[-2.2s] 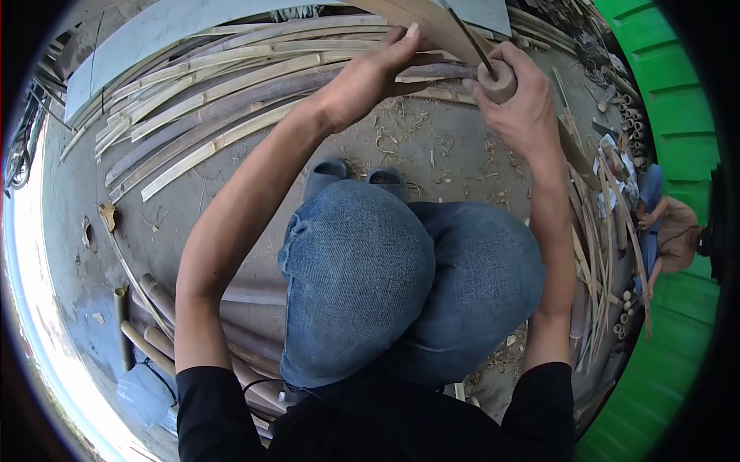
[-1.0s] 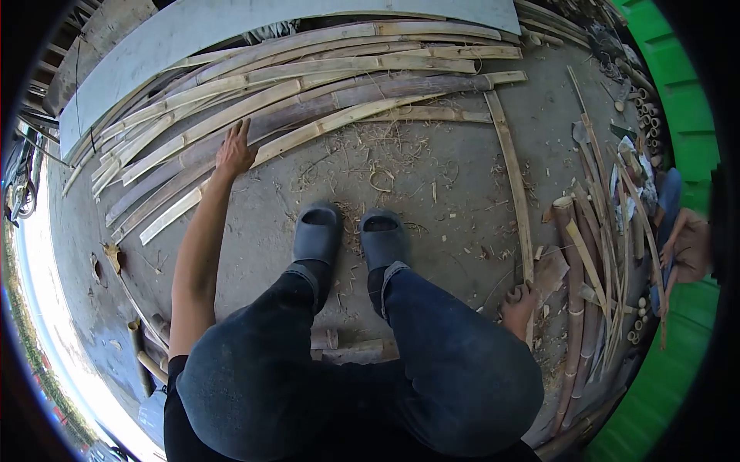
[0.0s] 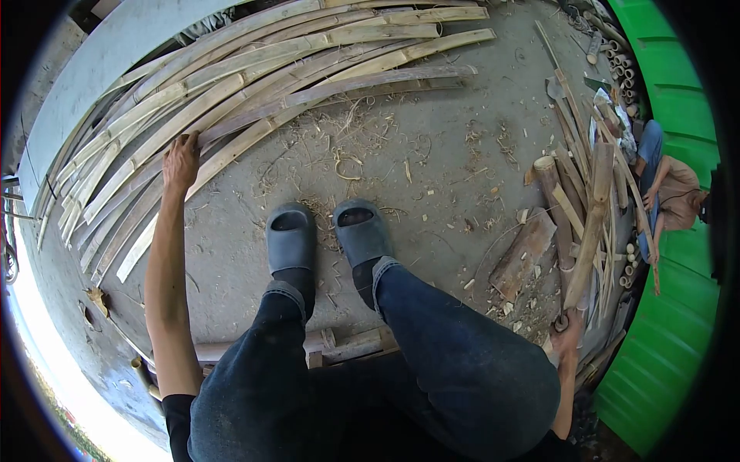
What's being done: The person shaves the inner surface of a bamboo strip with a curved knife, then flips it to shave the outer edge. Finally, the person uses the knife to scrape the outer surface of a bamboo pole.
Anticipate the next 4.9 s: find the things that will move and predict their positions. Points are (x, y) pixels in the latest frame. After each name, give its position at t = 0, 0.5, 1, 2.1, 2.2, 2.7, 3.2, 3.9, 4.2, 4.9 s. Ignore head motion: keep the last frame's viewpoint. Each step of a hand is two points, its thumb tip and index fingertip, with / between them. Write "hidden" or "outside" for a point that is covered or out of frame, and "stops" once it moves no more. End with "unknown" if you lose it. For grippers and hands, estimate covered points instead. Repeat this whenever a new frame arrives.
curved knife with wooden handle: (561, 320) (504, 291) (423, 250) (400, 231) (402, 215) (405, 152) (446, 120) (366, 194) (392, 143) (397, 138)
long bamboo strip with purplish-gray skin: (237, 121) (235, 133) (244, 154) (224, 162) (264, 186) (332, 205) (330, 196) (305, 202) (302, 182) (297, 196)
pale bamboo strip: (582, 271) (479, 255) stops
left hand: (197, 146)/(197, 131) (200, 147)/(195, 141) (221, 178)/(204, 154) (222, 187)/(210, 164) (266, 201)/(256, 176) (335, 233)/(323, 199) (258, 279)/(244, 265) (266, 252)/(255, 232) (296, 201)/(284, 180) (277, 234)/(267, 217)
right hand: (554, 327)/(563, 319) (511, 361)/(520, 349) (417, 259)/(427, 245) (388, 243)/(401, 228) (387, 237)/(401, 223) (376, 165)/(382, 165) (422, 123)/(424, 123) (384, 206)/(393, 187) (391, 179)/(405, 164) (405, 164)/(415, 152)

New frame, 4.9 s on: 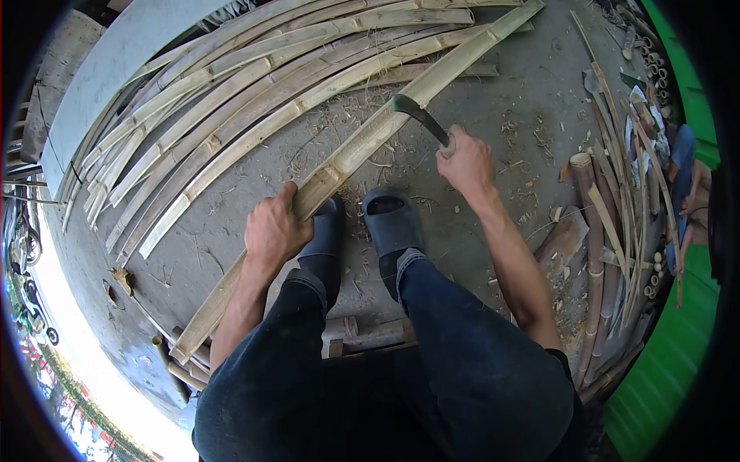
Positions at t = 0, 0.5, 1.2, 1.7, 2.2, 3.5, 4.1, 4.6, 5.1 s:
curved knife with wooden handle: (430, 125) (417, 132) (432, 122) (435, 131) (447, 146) (431, 161) (387, 161) (464, 124) (438, 149)
long bamboo strip with purplish-gray skin: (324, 182) (332, 182) (339, 176) (324, 177) (318, 199) (318, 144) (320, 201) (323, 213) (310, 214)
left hand: (302, 221)/(292, 203) (292, 234)/(284, 219) (263, 269)/(254, 259) (235, 301)/(227, 291) (245, 300)/(245, 293) (325, 155)/(312, 128) (297, 242)/(287, 229) (292, 253)/(283, 242) (289, 244)/(281, 233)
right hand: (438, 153)/(449, 141) (442, 150)/(450, 138) (452, 141)/(459, 130) (441, 162)/(452, 144) (432, 181)/(438, 169) (414, 189)/(420, 179) (405, 191)/(412, 166) (467, 154)/(478, 137) (434, 185)/(436, 168)

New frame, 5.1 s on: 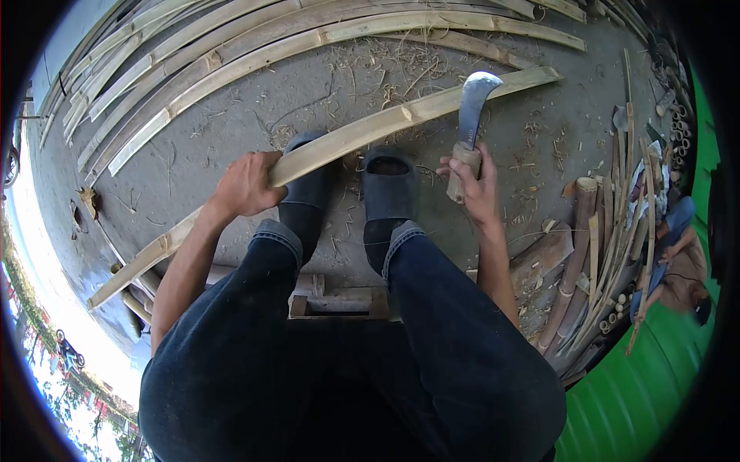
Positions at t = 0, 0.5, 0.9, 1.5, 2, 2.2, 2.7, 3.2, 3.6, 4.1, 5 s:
curved knife with wooden handle: (468, 127) (520, 107) (528, 109) (536, 123) (524, 124) (536, 125) (534, 128) (521, 147) (537, 144) (504, 148) (462, 142)
long bamboo strip with purplish-gray skin: (306, 158) (306, 151) (308, 147) (309, 155) (315, 150) (318, 150) (319, 151) (298, 169) (319, 160) (326, 157) (328, 159)
left hand: (276, 188)/(269, 173) (269, 180)/(269, 165) (267, 179)/(265, 163) (250, 194)/(254, 172) (252, 191)/(255, 172) (254, 189)/(255, 171) (255, 187)/(255, 172) (230, 204)/(234, 187) (250, 194)/(250, 180) (259, 196)/(258, 177) (263, 200)/(263, 192)
right hand: (454, 162)/(458, 145) (505, 120)/(512, 120) (505, 120)/(515, 122) (523, 138)/(529, 144) (513, 137)/(520, 140) (521, 139)/(533, 139) (518, 143)/(532, 139) (514, 163)/(526, 161) (517, 154)/(522, 159) (493, 170)/(501, 170) (454, 168)/(466, 164)

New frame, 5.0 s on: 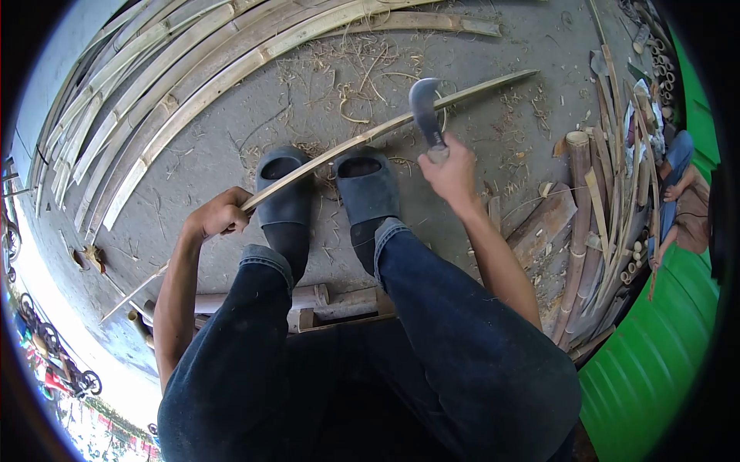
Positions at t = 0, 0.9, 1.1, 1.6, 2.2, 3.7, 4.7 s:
curved knife with wooden handle: (429, 125) (439, 113) (407, 126) (427, 122) (385, 155) (482, 120) (400, 116)
left hand: (240, 229)/(240, 221) (246, 221)/(246, 213) (248, 226)/(251, 219) (258, 226)/(254, 221) (258, 226)/(254, 223) (279, 196)/(271, 205) (297, 195)/(265, 191)
right hand: (426, 153)/(438, 146) (437, 146)/(449, 137) (410, 162)/(424, 149) (427, 155)/(442, 143) (397, 191)/(409, 174) (453, 151)/(473, 138) (407, 147)/(420, 132)

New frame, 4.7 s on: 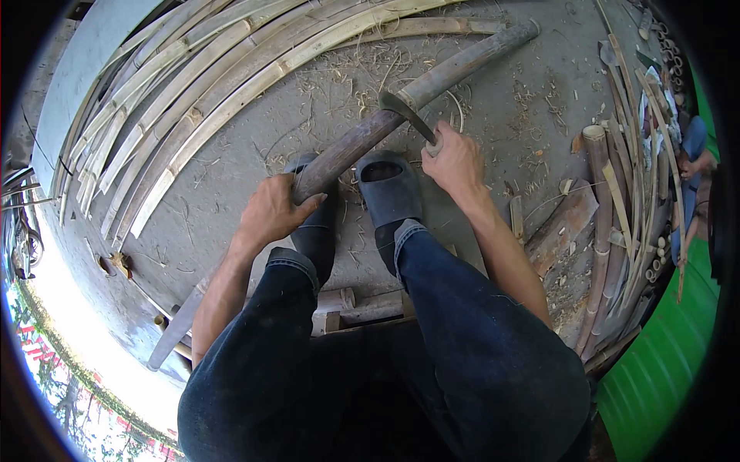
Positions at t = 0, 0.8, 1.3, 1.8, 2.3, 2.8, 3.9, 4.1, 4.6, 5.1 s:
curved knife with wooden handle: (416, 120) (419, 108) (389, 132) (425, 115) (429, 117) (478, 79) (408, 111) (433, 90) (418, 95) (408, 102)
long bamboo strip with purplish-gray skin: (324, 170) (330, 175) (325, 178) (324, 169) (317, 150) (315, 152) (316, 159) (316, 161) (304, 155) (300, 162)
left hand: (321, 199)/(290, 196) (335, 201)/(308, 200) (333, 201)/(307, 197) (331, 195)/(306, 204) (325, 178)/(298, 186) (321, 183)/(295, 191) (330, 180)/(302, 192) (328, 183)/(300, 192) (312, 178)/(284, 181) (315, 182)/(285, 180)
right hand: (425, 150)/(437, 134) (428, 146)/(439, 131) (412, 163)/(417, 145) (429, 155)/(435, 140) (421, 165)/(440, 130) (462, 120)/(472, 112) (432, 137)/(438, 122) (452, 124)/(460, 110) (438, 126)/(442, 111) (434, 137)/(434, 119)

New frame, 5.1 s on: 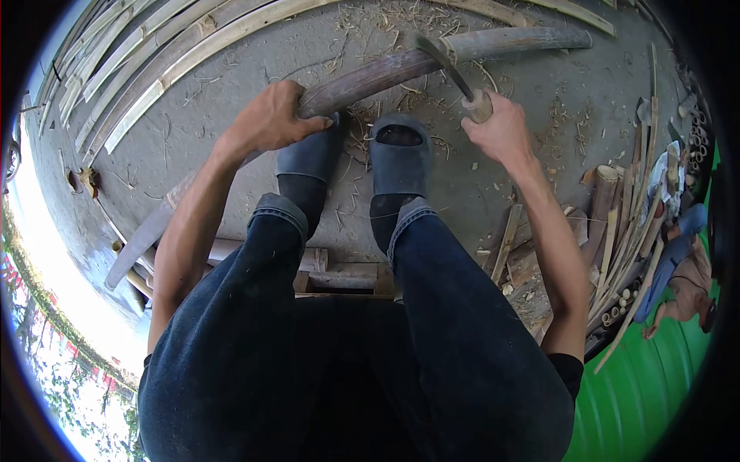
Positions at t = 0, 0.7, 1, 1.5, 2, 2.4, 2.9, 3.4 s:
curved knife with wooden handle: (456, 75) (500, 47) (463, 77) (495, 61) (491, 65) (474, 72) (499, 59) (491, 83)
long bamboo strip with purplish-gray skin: (318, 100) (324, 115) (324, 107) (331, 126) (338, 115) (343, 119) (342, 119) (329, 104)
left hand: (330, 127)/(293, 117) (326, 140)/(295, 130) (328, 135)/(303, 121) (329, 148)/(307, 136) (329, 137)/(308, 125) (330, 140)/(312, 125) (328, 143)/(312, 129) (315, 131)/(289, 123)
right hand: (471, 121)/(476, 102) (502, 87)/(509, 75) (468, 122)/(475, 106) (477, 109)/(490, 97) (485, 104)/(498, 94) (481, 112)/(491, 99) (490, 105)/(500, 93) (485, 123)/(497, 109)

